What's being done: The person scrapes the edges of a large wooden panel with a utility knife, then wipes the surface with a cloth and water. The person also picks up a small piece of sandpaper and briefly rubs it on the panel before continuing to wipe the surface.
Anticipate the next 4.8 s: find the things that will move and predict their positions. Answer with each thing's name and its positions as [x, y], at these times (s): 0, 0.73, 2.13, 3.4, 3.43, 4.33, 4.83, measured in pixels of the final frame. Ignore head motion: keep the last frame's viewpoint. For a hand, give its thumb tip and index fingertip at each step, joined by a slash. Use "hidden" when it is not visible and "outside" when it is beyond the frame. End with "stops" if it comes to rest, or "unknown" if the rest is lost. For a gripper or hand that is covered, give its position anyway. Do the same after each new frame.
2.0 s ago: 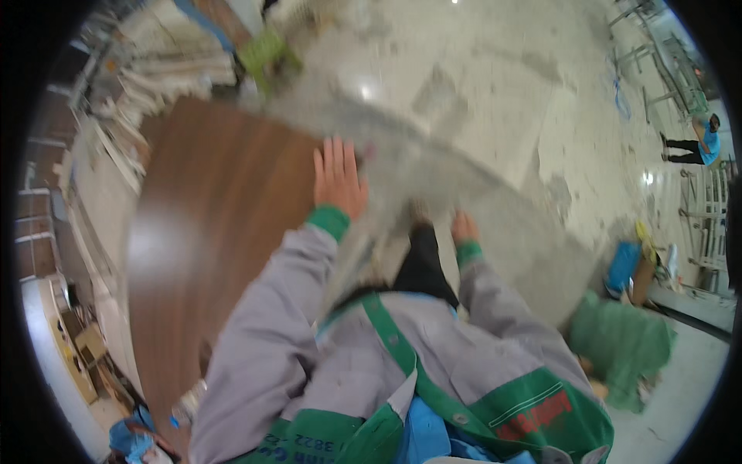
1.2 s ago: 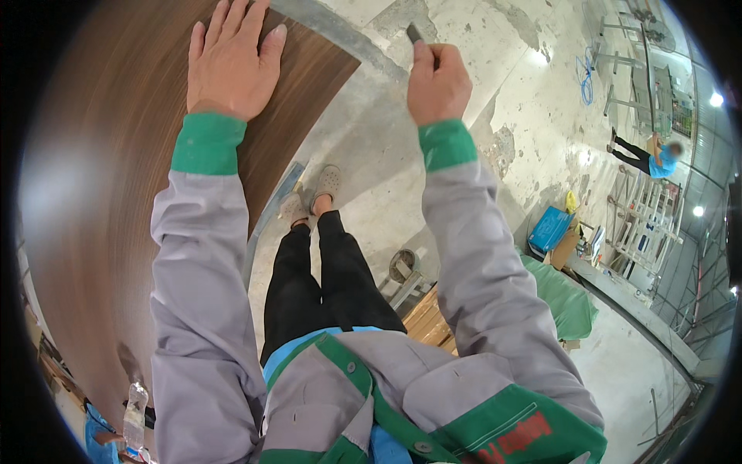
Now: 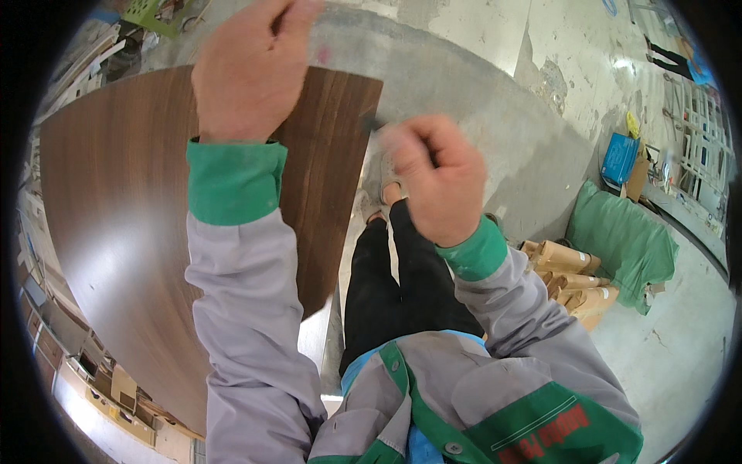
utility knife blade: [376, 123] [413, 119] [366, 80] [334, 351] [330, 335] [325, 361] [321, 390]
left hand: [310, 7]/[301, 8] [389, 74]/[353, 81] [344, 277]/[317, 242] [314, 358]/[271, 352] [316, 357]/[271, 353] [310, 407]/[275, 405] [297, 404]/[273, 399]
right hand: [386, 118]/[394, 130] [416, 132]/[404, 138] [396, 118]/[366, 85] [358, 327]/[332, 334] [363, 324]/[337, 333] [353, 357]/[331, 359] [342, 381]/[326, 386]

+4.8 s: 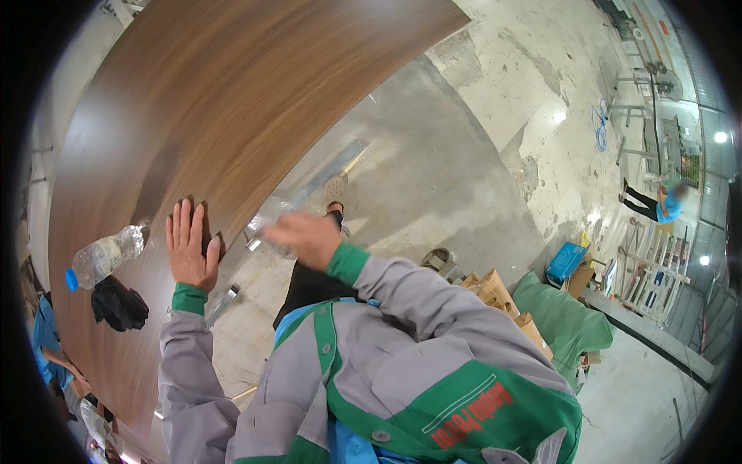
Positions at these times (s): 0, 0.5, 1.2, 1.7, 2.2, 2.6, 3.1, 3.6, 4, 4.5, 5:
utility knife blade: [257, 233] [245, 256] [432, 150] [353, 317] [333, 175] [311, 130] [256, 207] [191, 319] [182, 312] [297, 207] [314, 292]
thin brown edge-banding strip: hidden hidden hidden hidden hidden hidden hidden hidden hidden [333, 158] [350, 204]
left hand: [213, 239]/[198, 204] [207, 234]/[198, 204] [209, 230]/[200, 201] [219, 227]/[204, 196] [177, 344]/[152, 326] [166, 340]/[142, 324] unknown
right hand: [289, 236]/[271, 225] [275, 244]/[259, 234] [412, 143]/[414, 157] [344, 315]/[348, 322] [322, 177]/[322, 168] [315, 147]/[313, 123] [256, 222]/[250, 201] [201, 328]/[188, 318] [196, 327]/[185, 311] [276, 210]/[292, 197] [305, 299]/[318, 292]

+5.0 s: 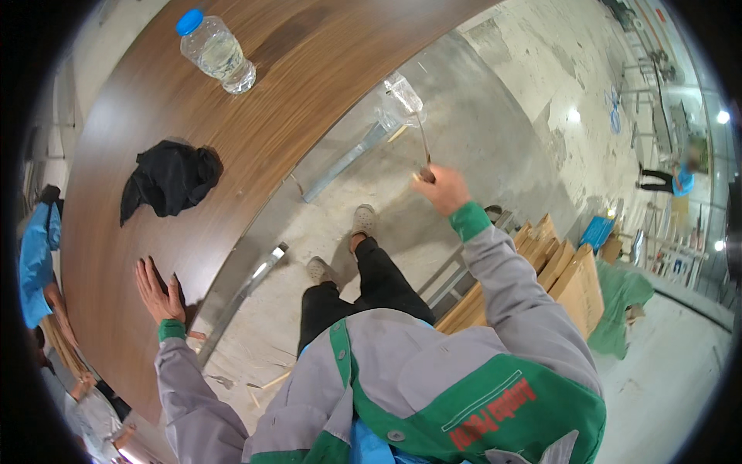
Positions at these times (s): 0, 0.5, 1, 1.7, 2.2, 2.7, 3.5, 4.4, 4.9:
utility knife blade: [424, 175] [399, 57] [384, 85] [358, 94] [338, 102] [411, 244] [412, 41] [202, 328] [183, 352]
thin brown edge-banding strip: [423, 139] [289, 180] stops
left hand: [171, 277]/[147, 258] [167, 274]/[144, 256] [167, 275]/[145, 257] [167, 274]/[145, 255] [170, 272]/[145, 254] [282, 168]/[265, 133] [243, 231]/[235, 196] [159, 342]/[134, 324] [151, 353]/[130, 340]
right hand: [416, 182]/[426, 179] [401, 67]/[399, 52] [374, 85]/[379, 91] [342, 282]/[338, 269] [334, 123]/[336, 106] [411, 253]/[411, 243] [410, 56]/[408, 46] [216, 336]/[203, 324] [198, 351]/[181, 344]

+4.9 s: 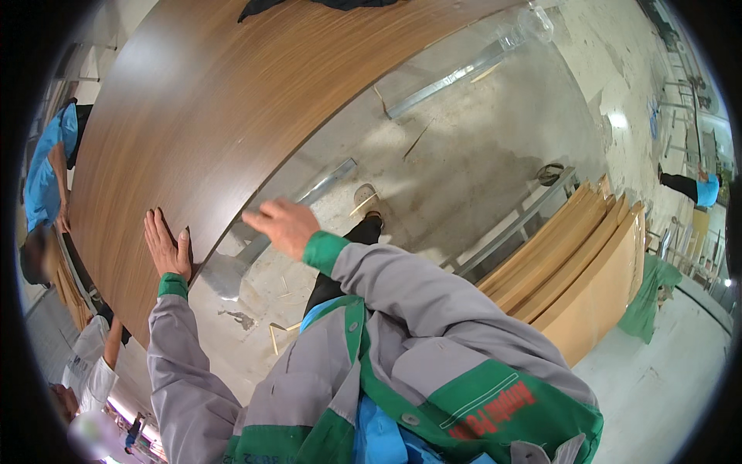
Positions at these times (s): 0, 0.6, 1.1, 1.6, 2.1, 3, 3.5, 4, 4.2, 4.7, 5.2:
utility knife blade: [246, 215] [211, 268] [272, 161] [461, 39] [428, 29] [294, 137] [282, 146] [218, 213] [201, 235] [213, 240] [189, 296]
left hand: [184, 230]/[156, 208] [184, 221]/[158, 202] [182, 222]/[157, 203] [177, 227]/[153, 208] [174, 230]/[151, 209] [185, 220]/[157, 201] [184, 218]/[160, 199] [182, 218]/[168, 185] [170, 225]/[160, 197] [148, 298]/[132, 277] [148, 298]/[132, 277]
right hand: [269, 216]/[248, 199] [224, 276]/[212, 268] [274, 171]/[282, 167] [459, 31]/[454, 41] [420, 35]/[425, 46] [290, 144]/[298, 162] [278, 164]/[279, 145] [288, 159]/[295, 138] [212, 250]/[206, 236] [216, 257]/[215, 242] [189, 306]/[185, 293]

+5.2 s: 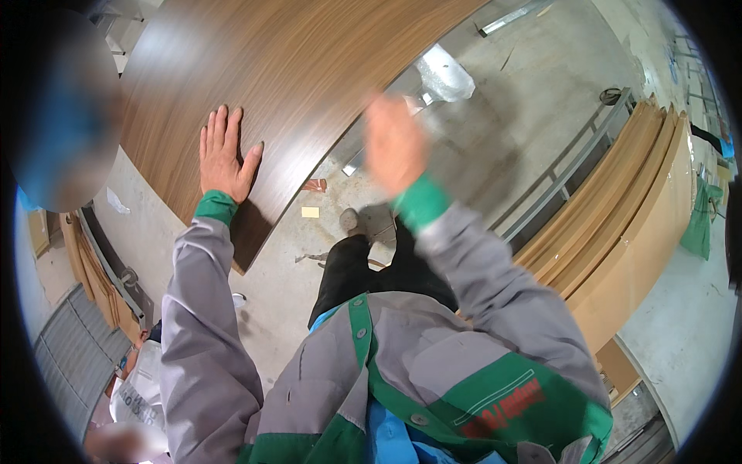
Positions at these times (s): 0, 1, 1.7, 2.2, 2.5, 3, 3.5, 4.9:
utility knife blade: [376, 100] [242, 289] [270, 236] [261, 250] [257, 258] [266, 252] [283, 230] [478, 56]
left hand: [259, 143]/[237, 107] [246, 183]/[234, 145] [248, 183]/[235, 143] [258, 187]/[245, 148] [253, 193]/[237, 153] unknown
right hand: [369, 119]/[366, 98] [257, 295]/[246, 286] [275, 252]/[265, 240] [290, 276]/[289, 270] [257, 256]/[264, 264] [266, 249]/[273, 257] [277, 229]/[285, 237] [478, 83]/[479, 69]

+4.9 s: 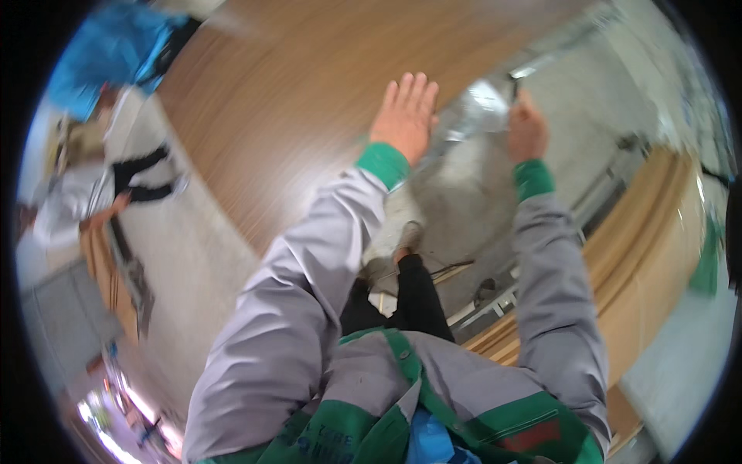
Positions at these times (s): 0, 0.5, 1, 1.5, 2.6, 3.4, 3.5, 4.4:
utility knife blade: [515, 88] [307, 220] [335, 249] [299, 286] [376, 296] [252, 289] [266, 285] [293, 255]
left hand: [432, 119]/[432, 86] [268, 257]/[274, 251] [279, 255]/[294, 253] [245, 261]/[235, 248] [281, 269]/[302, 243] [278, 263]/[287, 253] [270, 264]/[282, 255] [304, 253]/[304, 240]
right hand: [513, 112]/[514, 101] [330, 234]/[314, 211] [344, 261]/[332, 242] [314, 284]/[298, 276] [365, 301]/[374, 295] [261, 296]/[267, 289] [254, 289]/[259, 280] [284, 257]/[279, 254]

